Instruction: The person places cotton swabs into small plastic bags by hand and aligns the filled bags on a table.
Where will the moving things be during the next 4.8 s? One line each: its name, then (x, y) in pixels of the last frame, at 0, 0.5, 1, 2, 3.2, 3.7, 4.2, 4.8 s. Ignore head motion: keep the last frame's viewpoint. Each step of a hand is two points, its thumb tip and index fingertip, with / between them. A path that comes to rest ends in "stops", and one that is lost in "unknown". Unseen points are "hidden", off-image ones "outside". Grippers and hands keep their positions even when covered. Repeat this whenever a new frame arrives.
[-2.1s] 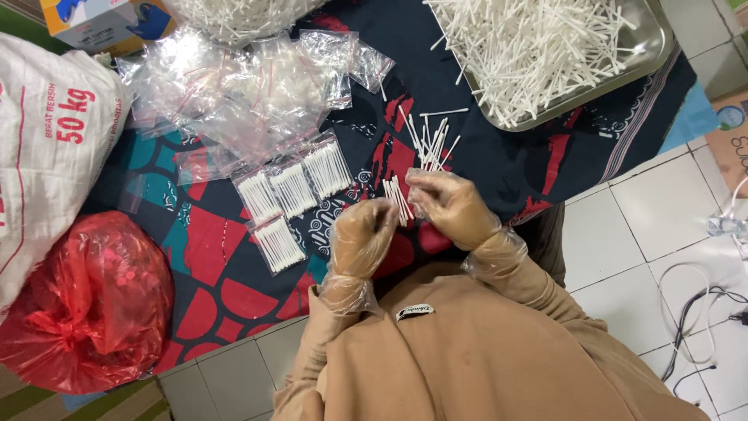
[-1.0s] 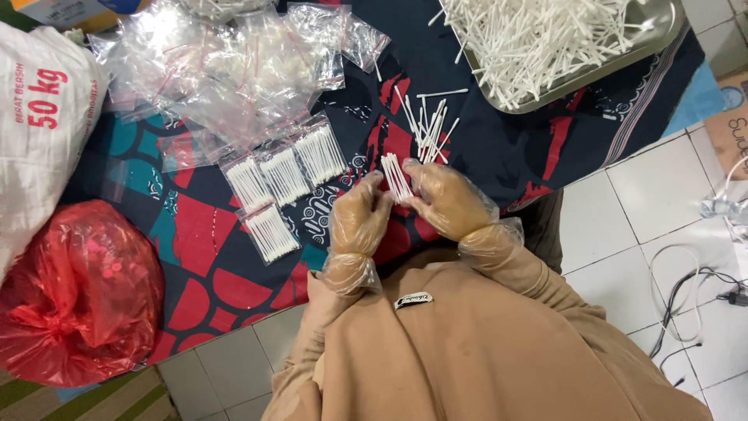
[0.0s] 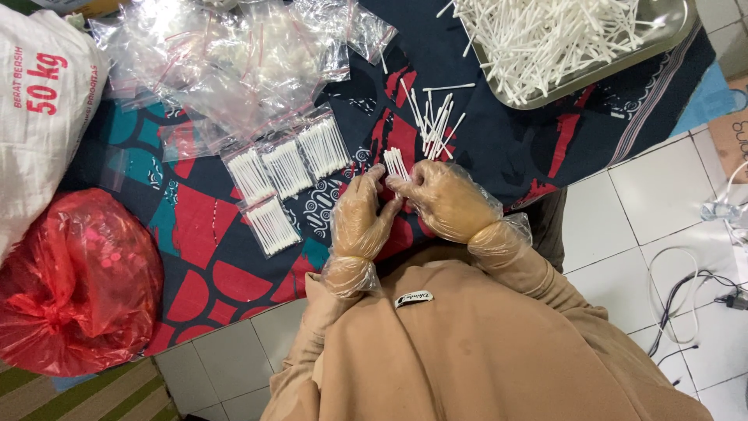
white cotton swab: hidden hidden hidden hidden (451, 139) (442, 167) (412, 179) hidden
left hand: (398, 201)/(383, 168) (397, 202)/(384, 172) (384, 205)/(380, 178) (423, 165)/(421, 146) (397, 183)/(384, 182) (420, 177)/(412, 165) (410, 186)/(408, 185) (387, 181)/(383, 181)
right hand: (406, 201)/(393, 189) (410, 202)/(398, 187) (411, 201)/(393, 181) (445, 159)/(450, 154) (461, 144)/(455, 118) (466, 165)/(470, 166) (418, 174)/(413, 161) (409, 176)/(402, 166)

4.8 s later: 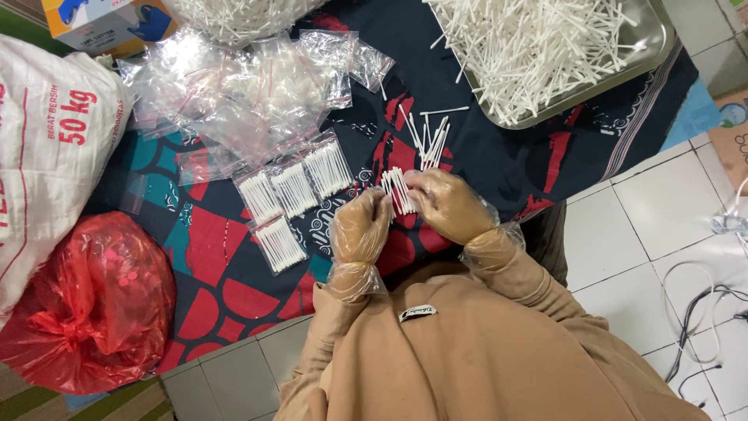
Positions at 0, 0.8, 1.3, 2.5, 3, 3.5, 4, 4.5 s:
left hand: (388, 199)/(385, 198) (430, 162)/(421, 172) (427, 172)/(416, 185) (399, 198)/(394, 198) (414, 189)/(398, 199) (436, 166)/(429, 168) (429, 157)/(426, 176) (434, 164)/(428, 166)
right hand: (409, 193)/(402, 184) (444, 149)/(445, 144) (452, 150)/(451, 141) (417, 195)/(416, 190) (449, 150)/(453, 140) (440, 141)/(451, 125) (437, 142)/(449, 121) (456, 126)/(462, 122)

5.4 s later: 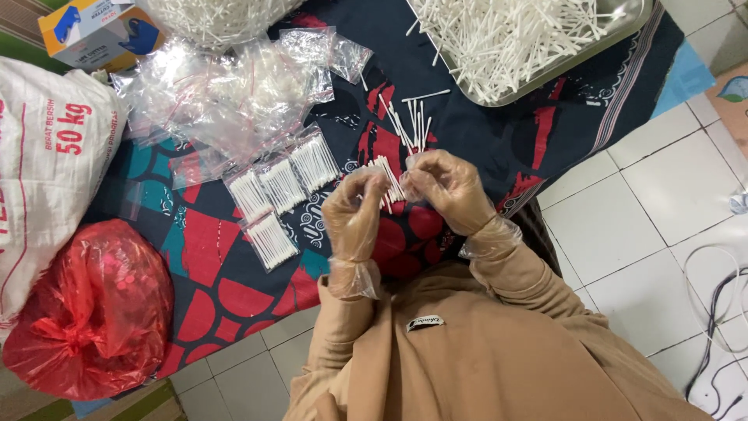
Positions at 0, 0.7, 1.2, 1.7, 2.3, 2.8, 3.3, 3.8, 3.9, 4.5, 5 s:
small clear zip bag: hidden hidden hidden hidden hidden hidden hidden hidden (261, 123) (348, 131) (419, 192)
left hand: (383, 175)/(385, 181) (414, 169)/(402, 168) (422, 162)/(416, 159) (426, 167)/(427, 164) (367, 200)/(367, 204) (335, 180)/(335, 184) (278, 140)/(239, 138) (273, 138)/(245, 119) (265, 144)/(243, 120) (329, 163)/(330, 156) (383, 192)/(392, 194)
right hand: (406, 173)/(410, 175) (425, 137)/(428, 113) (434, 159)/(436, 151) (444, 164)/(441, 170) (401, 199)/(400, 186) (367, 174)/(360, 167) (287, 124)/(276, 105) (279, 127)/(266, 116) (276, 127)/(265, 117) (378, 141)/(388, 121) (448, 189)/(452, 182)

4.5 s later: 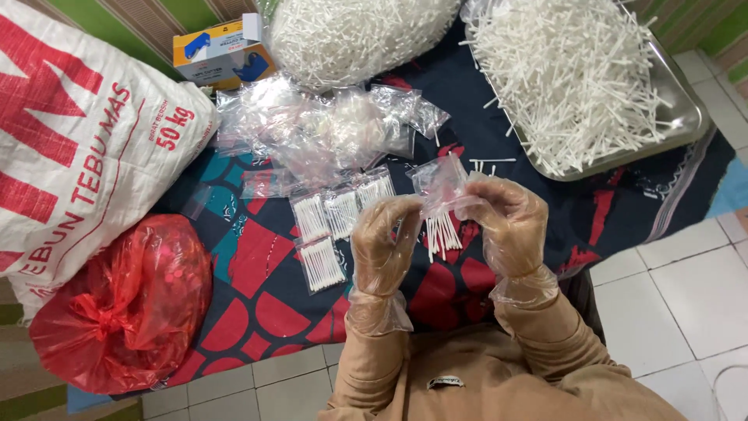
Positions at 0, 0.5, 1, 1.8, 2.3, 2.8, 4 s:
small clear zip bag: (441, 187) (497, 250) (489, 257) (480, 259) (478, 258) (471, 257) (474, 250)
left hand: (420, 209)/(425, 204) (467, 243)/(474, 247) (463, 247)/(471, 248) (454, 253)/(462, 254) (457, 248)/(461, 251) (463, 256)/(469, 249) (406, 248)/(408, 239)
right hand: (462, 200)/(474, 185) (522, 252)/(524, 247) (517, 264)/(521, 261) (512, 253)/(508, 257) (503, 262)/(487, 259) (486, 265)/(480, 272) (493, 277)/(497, 273)

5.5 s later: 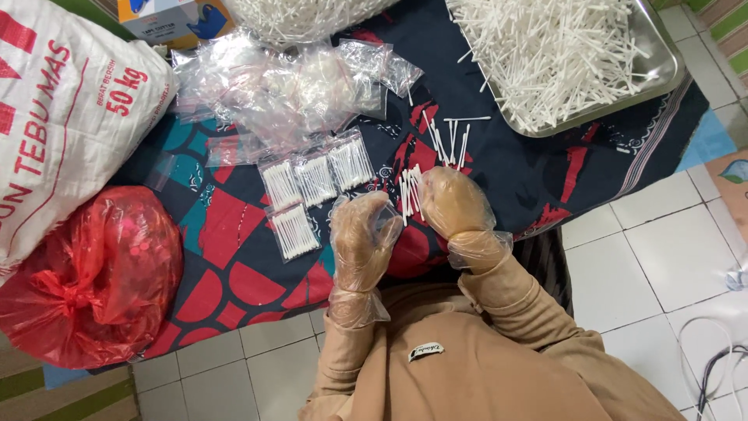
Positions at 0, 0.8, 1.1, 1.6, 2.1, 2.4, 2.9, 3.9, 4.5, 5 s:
small clear zip bag: (382, 220) (407, 228) (386, 222) (366, 219) (383, 219) (388, 218) (397, 218) (400, 222) (366, 218) (392, 218)
left hand: (400, 218)/(384, 202) (412, 210)/(399, 188) (410, 218)/(386, 202) (385, 212)/(367, 200) (403, 214)/(385, 199) (408, 214)/(390, 197) (419, 215)/(398, 196) (419, 220)/(409, 197) (386, 207)/(368, 195) (424, 218)/(394, 196)
right hand: (424, 186)/(427, 181) (419, 213)/(417, 215) (423, 186)/(421, 183) (422, 184)/(422, 184) (430, 180)/(428, 178) (432, 178)/(427, 176) (445, 172)/(444, 160) (403, 222)/(404, 215) (425, 190)/(424, 183) (442, 181)/(439, 149)

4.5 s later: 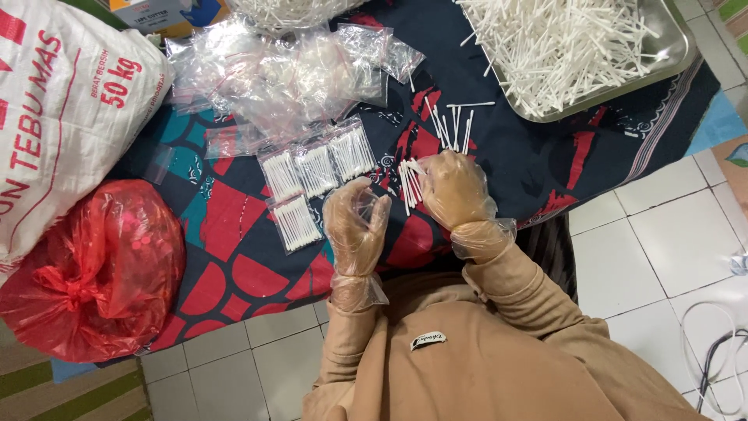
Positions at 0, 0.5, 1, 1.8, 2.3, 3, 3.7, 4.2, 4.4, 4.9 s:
small clear zip bag: (367, 208) (394, 207) (411, 212) (389, 205) (397, 206) (403, 217) (368, 212) (401, 214) (404, 219) (384, 209)
left hand: (387, 197)/(369, 185) (427, 207)/(395, 185) (427, 200)/(409, 177) (420, 204)/(392, 181) (426, 205)/(399, 183) (431, 217)/(412, 189) (396, 202)/(373, 192) (430, 213)/(407, 194) (431, 216)/(415, 194) (413, 204)/(393, 192)
right hand: (426, 178)/(425, 171) (444, 169)/(440, 135) (420, 199)/(413, 190) (433, 176)/(430, 171) (453, 174)/(445, 139) (408, 217)/(406, 210) (430, 179)/(431, 176) (436, 195)/(438, 193) (408, 210)/(409, 206) (423, 172)/(428, 165)

